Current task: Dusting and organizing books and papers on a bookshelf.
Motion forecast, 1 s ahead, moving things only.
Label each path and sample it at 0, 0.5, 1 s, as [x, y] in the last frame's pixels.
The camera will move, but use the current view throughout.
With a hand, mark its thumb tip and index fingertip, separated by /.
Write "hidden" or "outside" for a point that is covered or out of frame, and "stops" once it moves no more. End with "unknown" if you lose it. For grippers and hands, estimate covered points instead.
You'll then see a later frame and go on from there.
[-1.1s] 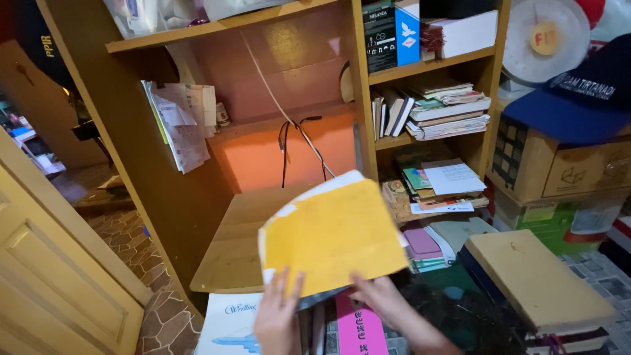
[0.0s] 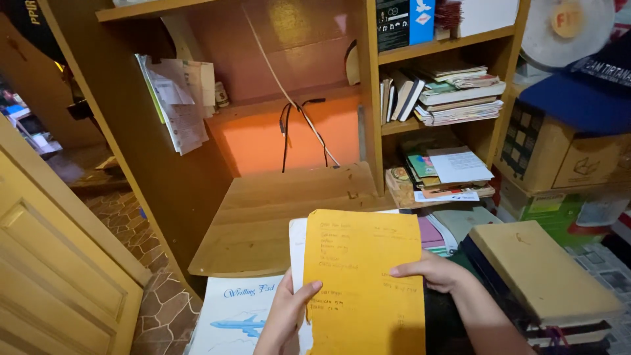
stack of papers with yellow cover: [362, 288] [343, 274] [342, 260]
left hand: [318, 282]/[316, 261] [298, 277]/[292, 254] [333, 271]/[308, 250]
right hand: [393, 271]/[381, 257] [378, 269]/[375, 240] [369, 267]/[375, 235]

